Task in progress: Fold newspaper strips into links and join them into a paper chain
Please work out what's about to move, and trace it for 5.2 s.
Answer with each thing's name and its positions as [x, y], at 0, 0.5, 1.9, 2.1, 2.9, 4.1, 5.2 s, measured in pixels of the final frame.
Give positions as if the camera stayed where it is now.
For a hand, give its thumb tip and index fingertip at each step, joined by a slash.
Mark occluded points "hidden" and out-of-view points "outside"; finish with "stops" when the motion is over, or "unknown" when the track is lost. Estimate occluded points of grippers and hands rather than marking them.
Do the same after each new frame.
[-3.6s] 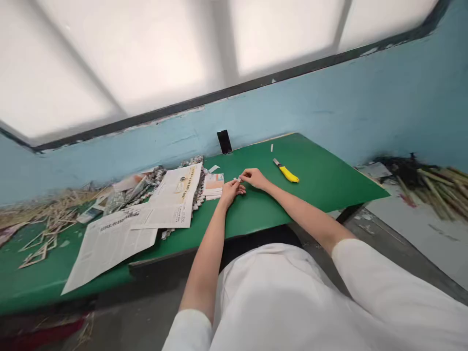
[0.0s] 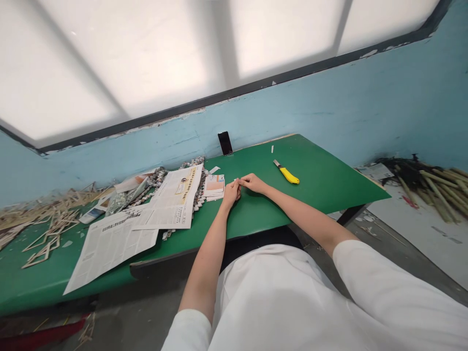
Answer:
left hand: [238, 177]/[241, 186] [237, 184]/[234, 179] [234, 176]/[232, 176] [235, 177]/[233, 177] [236, 177]/[234, 177] stops
right hand: [237, 181]/[243, 189] [244, 170]/[244, 175] [241, 176]/[241, 176] [241, 176]/[241, 177] [239, 178]/[243, 177] [240, 177]/[242, 183] [241, 177]/[245, 183]

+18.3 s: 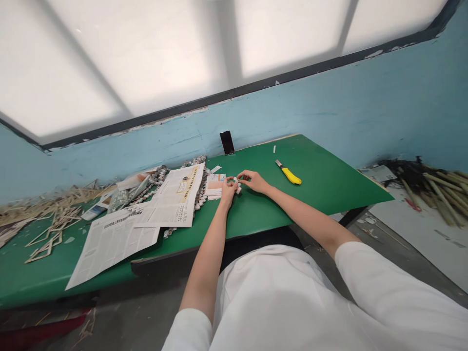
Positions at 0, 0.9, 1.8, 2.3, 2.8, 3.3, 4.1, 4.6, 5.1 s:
small cut newspaper piece: [215, 181] [215, 181] [215, 181] [215, 181] [215, 181] [215, 181] [215, 181] [221, 177] [227, 172]
right hand: [238, 181]/[237, 179] [240, 179]/[241, 179] [241, 178]/[241, 179] [239, 182]/[240, 180] [240, 182]/[240, 181] [240, 177]/[243, 180] [244, 173]/[248, 180] [243, 175]/[247, 182] [243, 178]/[246, 182]

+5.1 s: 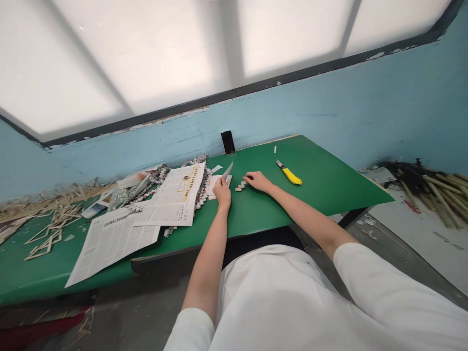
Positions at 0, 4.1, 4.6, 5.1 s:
small cut newspaper piece: [227, 172] [241, 175] stops
right hand: [243, 178]/[246, 182] [247, 168]/[249, 169] stops

